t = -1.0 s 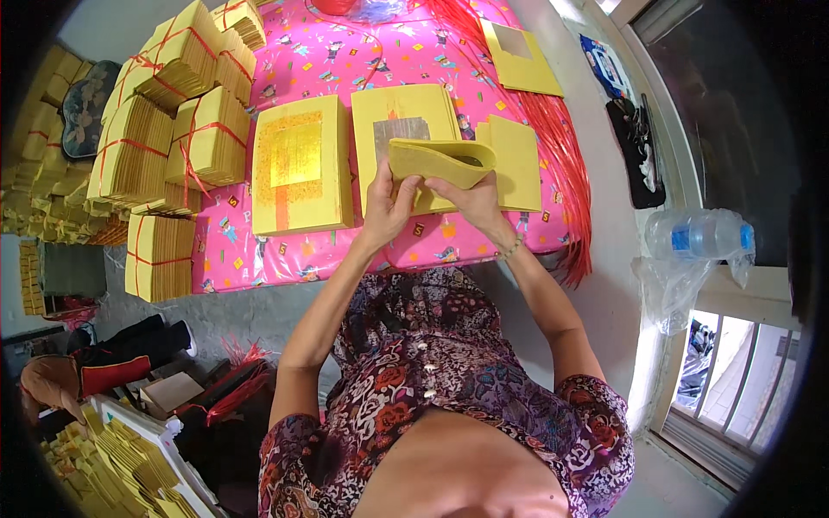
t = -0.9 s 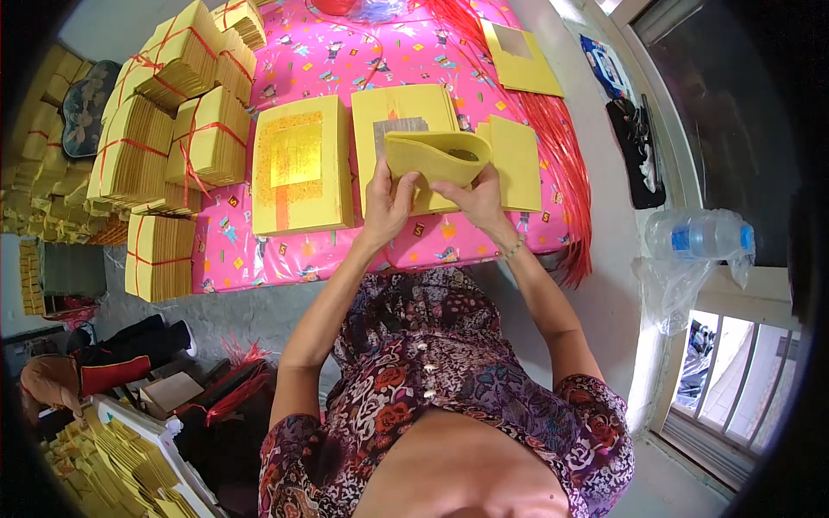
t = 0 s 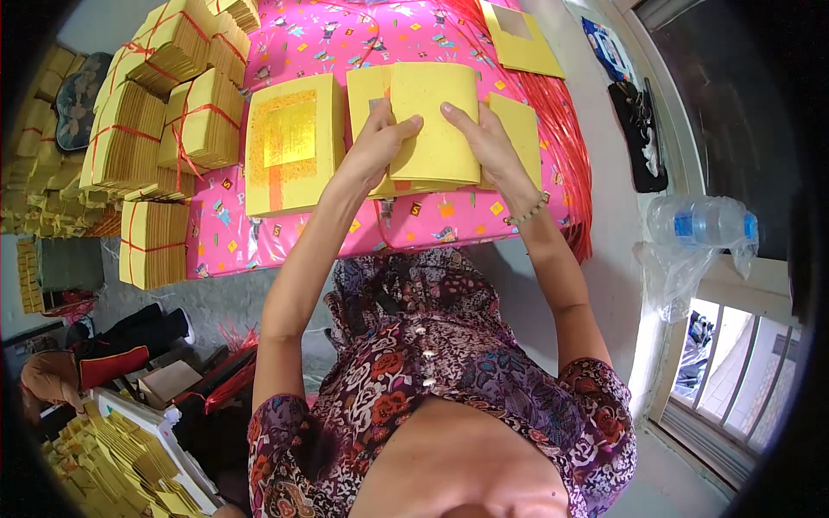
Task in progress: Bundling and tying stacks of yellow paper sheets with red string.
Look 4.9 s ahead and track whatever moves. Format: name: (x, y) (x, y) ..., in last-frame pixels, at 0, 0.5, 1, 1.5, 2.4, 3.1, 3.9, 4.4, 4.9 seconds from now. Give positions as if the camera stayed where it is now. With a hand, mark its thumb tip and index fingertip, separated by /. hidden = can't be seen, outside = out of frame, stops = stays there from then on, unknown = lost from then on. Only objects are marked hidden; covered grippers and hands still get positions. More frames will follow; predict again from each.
folded stack of yellow paper: (434, 123) (440, 125) (435, 134) (435, 145) (428, 145) (427, 135) (416, 119) (440, 144) (479, 179)
left hand: (422, 115)/(417, 101) (420, 136)/(406, 95) (417, 141)/(405, 101) (416, 144)/(408, 110) (408, 138)/(406, 110) (411, 124)/(411, 109) (399, 121)/(390, 100) (423, 145)/(413, 114) (466, 173)/(462, 146)
right hand: (445, 106)/(439, 100) (450, 129)/(454, 104) (459, 126)/(446, 118) (470, 116)/(458, 107) (461, 131)/(449, 136) (450, 145)/(446, 159) (462, 155)/(455, 178) (483, 142)/(472, 157) (517, 159)/(507, 163)

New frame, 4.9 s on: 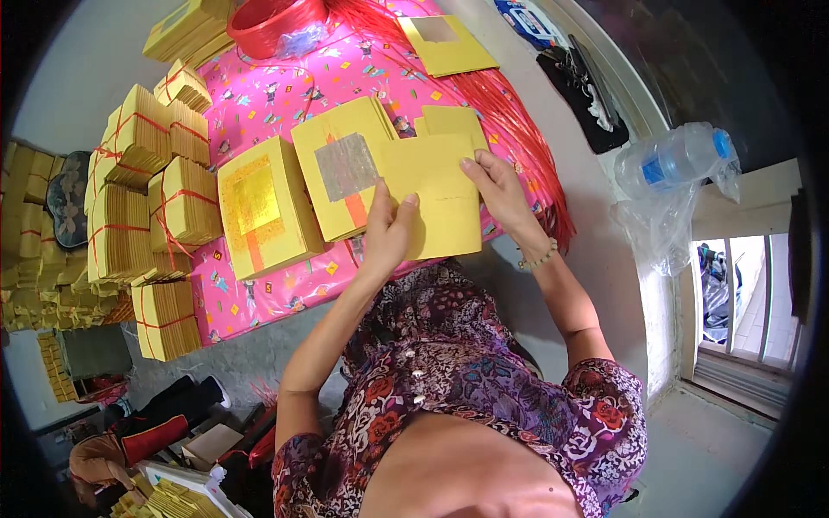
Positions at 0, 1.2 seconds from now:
folded stack of yellow paper: (430, 194) (458, 155)
left hand: (414, 193)/(405, 168) (436, 217)/(438, 195)
right hand: (462, 163)/(456, 170) (472, 126)/(480, 131)

